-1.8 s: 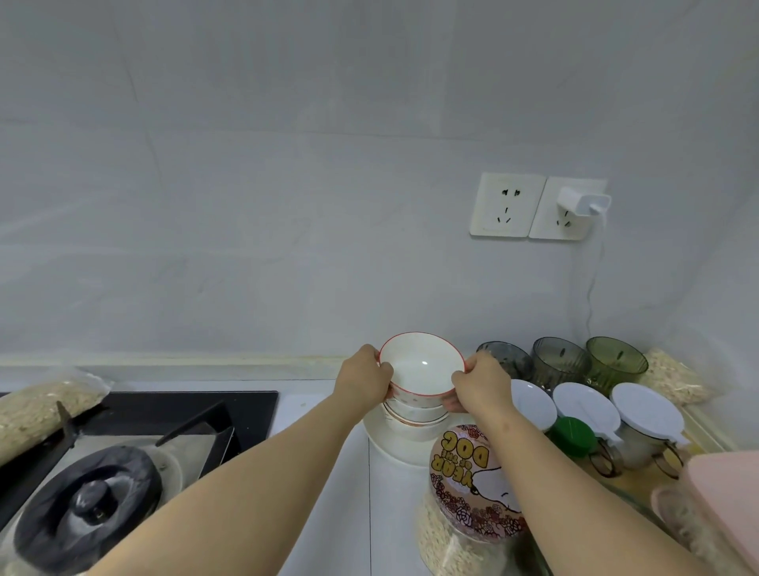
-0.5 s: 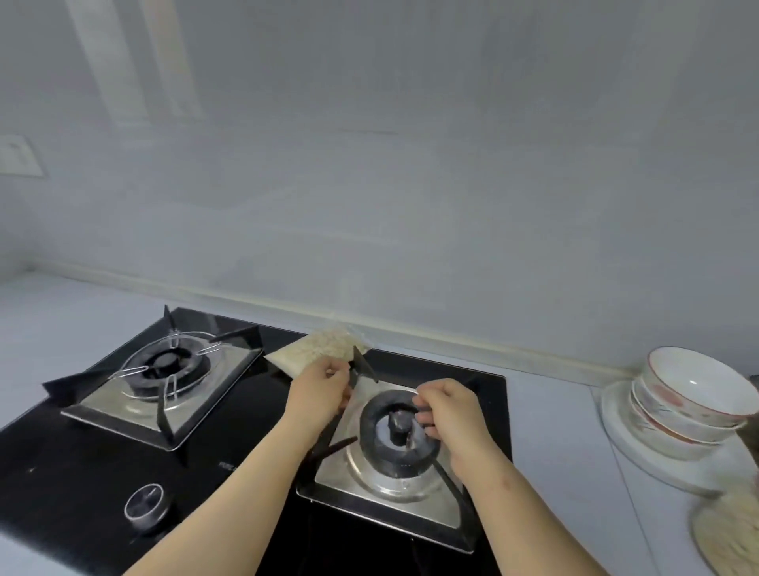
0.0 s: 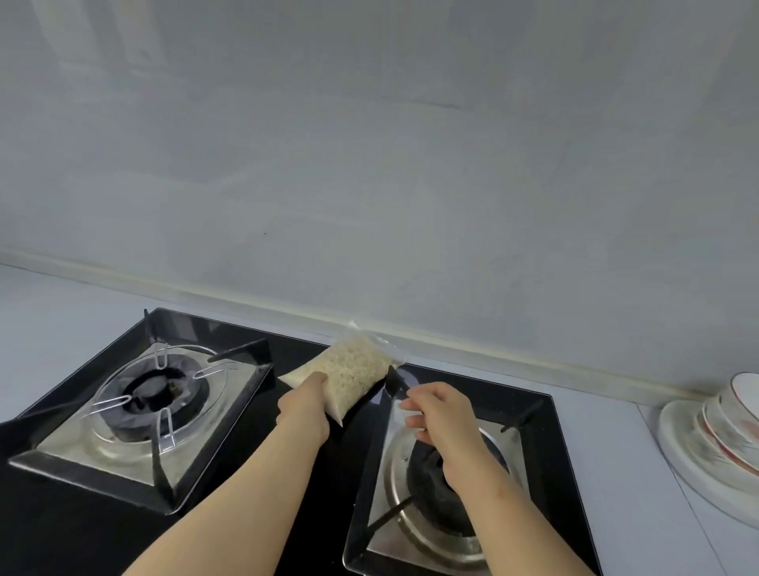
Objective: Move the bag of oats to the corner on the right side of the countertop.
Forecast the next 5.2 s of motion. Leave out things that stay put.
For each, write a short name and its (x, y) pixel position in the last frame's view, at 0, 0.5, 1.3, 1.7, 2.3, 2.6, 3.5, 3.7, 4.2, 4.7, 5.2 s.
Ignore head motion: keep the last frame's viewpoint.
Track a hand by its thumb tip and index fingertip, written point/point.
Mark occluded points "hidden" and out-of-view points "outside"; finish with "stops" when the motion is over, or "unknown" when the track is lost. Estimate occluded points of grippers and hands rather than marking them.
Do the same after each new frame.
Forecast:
clear zip bag of oats: (344, 371) (351, 367) (405, 302) (519, 320) outside outside outside outside outside outside outside
left hand: (326, 370)/(304, 392) (344, 368)/(304, 374) (389, 320)/(386, 298) (518, 355)/(490, 290) outside outside outside outside outside outside outside
right hand: (412, 391)/(403, 390) (407, 360)/(398, 357) (401, 287)/(409, 269) (521, 305)/(534, 277) outside outside outside outside outside outside outside

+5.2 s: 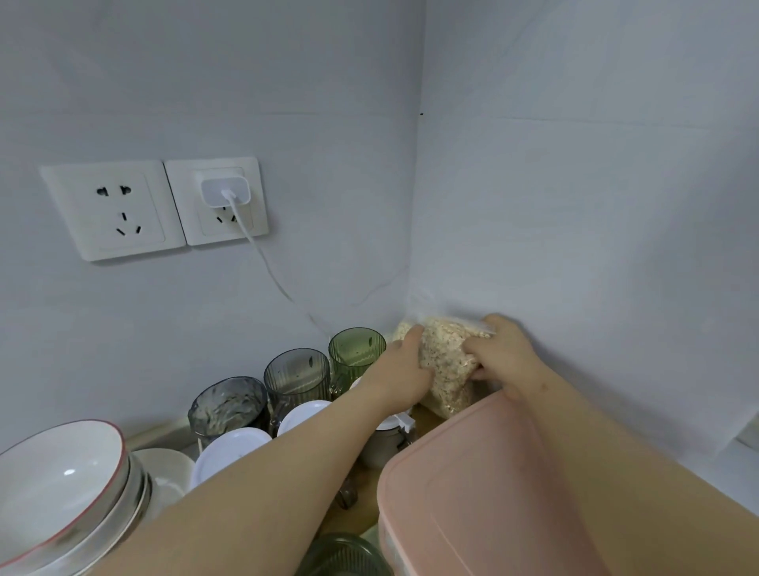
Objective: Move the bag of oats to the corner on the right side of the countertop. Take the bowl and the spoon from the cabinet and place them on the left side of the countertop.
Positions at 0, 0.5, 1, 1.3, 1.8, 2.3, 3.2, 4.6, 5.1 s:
clear zip bag of oats: (448, 359) (444, 370) (450, 384) (448, 381) (448, 385) (444, 393) (444, 393) hidden hidden
left hand: (426, 365)/(422, 321) (418, 369)/(417, 332) (415, 373)/(417, 340) (411, 375)/(415, 342) (408, 377)/(416, 349) (408, 352)/(419, 335) outside unknown
right hand: (463, 346)/(461, 326) (467, 335)/(463, 343) (482, 352)/(479, 340) (469, 338)/(469, 342) (487, 358)/(486, 337) (463, 332)/(468, 301) outside unknown

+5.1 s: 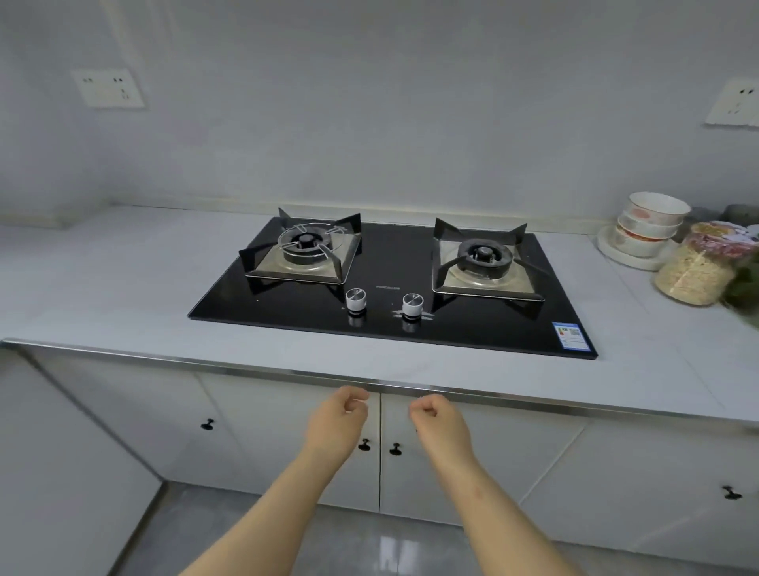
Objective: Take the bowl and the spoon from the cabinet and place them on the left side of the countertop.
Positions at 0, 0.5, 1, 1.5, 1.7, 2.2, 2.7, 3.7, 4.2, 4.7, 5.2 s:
white cabinet door with black knob: (285, 437) (285, 437) (279, 427) (296, 438) (282, 455) (180, 496) (190, 435) stops
white bowl with dark rim: hidden hidden hidden (319, 381) (319, 381) (319, 381) (319, 381) (319, 381) (323, 390) (279, 446) (145, 456)
metal spoon: hidden hidden hidden hidden (308, 393) (308, 393) (308, 393) (308, 393) (309, 402) (253, 452) (97, 474)
left hand: (356, 403)/(370, 395) (332, 454)/(338, 445) (365, 441)/(367, 447) (340, 498)/(344, 497) (264, 487)/(268, 477) (86, 542)/(76, 538) (187, 465)/(197, 439) (322, 395)/(324, 400) (321, 404)/(325, 402) (255, 471)/(266, 455) (106, 497)/(130, 479)
right hand: (417, 406)/(406, 404) (383, 470)/(376, 467) (408, 481)/(400, 479) (361, 459)/(349, 466) (342, 511)/(333, 519) outside (239, 517)/(232, 517) (350, 436)/(346, 435) (345, 437)/(341, 437) (305, 452)/(304, 445) (200, 467)/(203, 440)

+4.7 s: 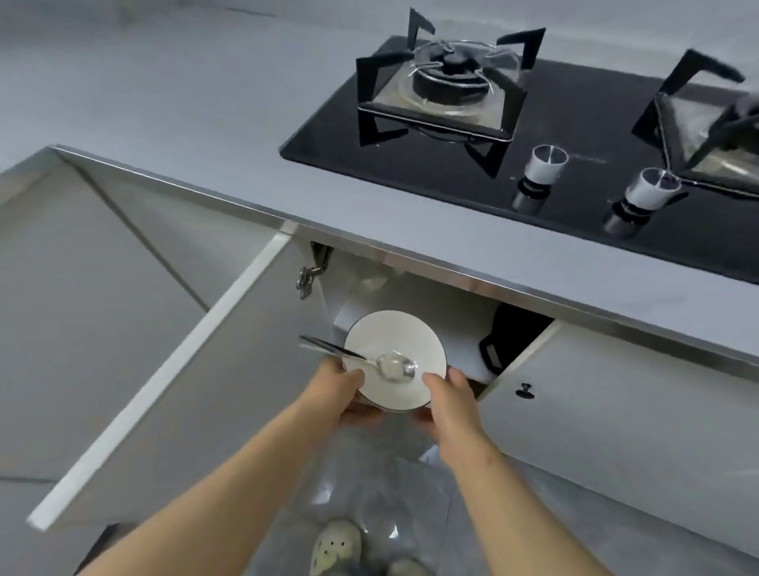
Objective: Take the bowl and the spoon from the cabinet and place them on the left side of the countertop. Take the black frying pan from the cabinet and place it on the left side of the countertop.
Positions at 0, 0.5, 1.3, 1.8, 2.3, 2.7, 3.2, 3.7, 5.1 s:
white bowl with dark rim: (395, 360) (228, 360) outside outside outside outside outside outside hidden
metal spoon: (359, 359) (144, 374) outside outside outside outside outside outside hidden
left hand: (357, 381)/(370, 363) (164, 409)/(202, 388) outside outside (61, 4)/outside (95, 20)/(108, 28) (98, 15)/(106, 18) (105, 26)/(119, 37) (495, 349)/(507, 355)
right hand: (425, 374)/(422, 363) (315, 391)/(317, 345) outside outside outside (144, 13)/(131, 4) (145, 21)/(134, 12) (154, 33)/(154, 35) (597, 464)/(591, 466)

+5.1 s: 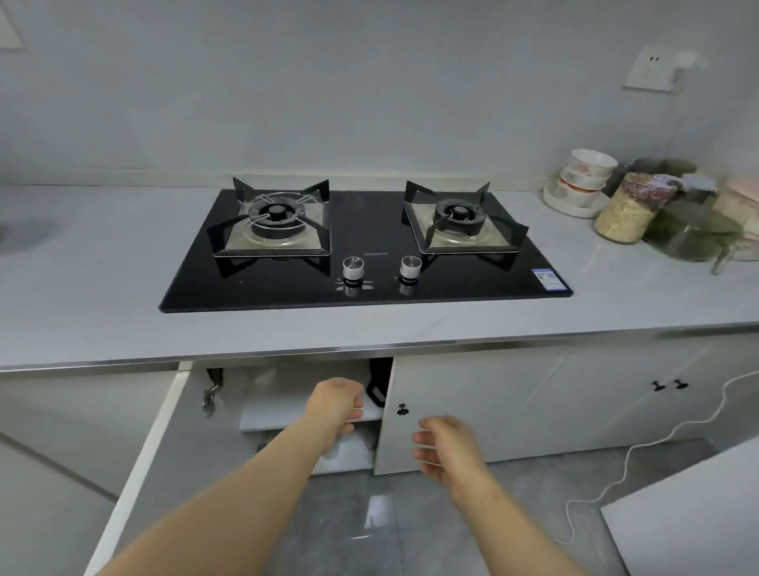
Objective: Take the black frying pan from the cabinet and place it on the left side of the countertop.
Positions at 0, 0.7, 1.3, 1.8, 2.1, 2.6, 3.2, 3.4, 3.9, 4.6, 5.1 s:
white cabinet door with black knob: (465, 404) (473, 397) (497, 423) (555, 467) (574, 474) (587, 471) stops
black two-handled frying pan: (379, 380) (379, 380) (379, 380) (379, 380) (379, 380) (379, 380) (379, 380) (431, 371) (438, 384) (433, 457) (304, 531)
left hand: (358, 390)/(365, 390) (403, 375)/(406, 360) (419, 478)/(444, 465) (558, 516)/(569, 510) (549, 501)/(567, 500) (447, 453)/(454, 452) (418, 416)/(419, 423) (428, 405)/(430, 414) (418, 429)/(426, 433) (386, 485)/(392, 477) (275, 511)/(293, 491)
right hand: (423, 426)/(420, 427) (436, 402)/(433, 402) (456, 428)/(476, 419) (656, 548)/(639, 523) (670, 548)/(681, 513) (493, 476)/(485, 473) (440, 476)/(440, 469) (450, 477)/(447, 472) (465, 449)/(444, 456) (436, 491)/(435, 486) (360, 525)/(361, 510)

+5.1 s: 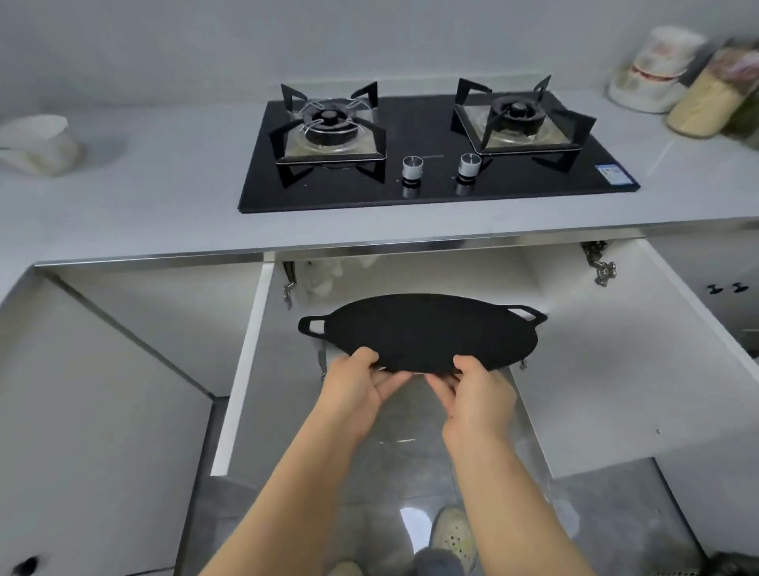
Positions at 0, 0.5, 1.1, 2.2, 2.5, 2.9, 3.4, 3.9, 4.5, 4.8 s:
black two-handled frying pan: (427, 334) (303, 217) (158, 152) (174, 155) (175, 155) (173, 154) (170, 156) stops
left hand: (378, 353)/(389, 342) (247, 265)/(254, 239) (131, 196)/(138, 186) (158, 193)/(152, 198) (152, 198)/(151, 199) (153, 195)/(155, 199) (148, 196)/(155, 197) (153, 203)/(159, 203) (180, 287)/(189, 285) (207, 372)/(216, 372)
right hand: (451, 361)/(452, 349) (344, 259)/(339, 243) (193, 173)/(189, 168) (199, 177)/(211, 188) (217, 176)/(209, 190) (216, 174)/(208, 184) (213, 178)/(210, 188) (214, 186)/(210, 199) (237, 263)/(228, 262) (261, 343)/(253, 343)

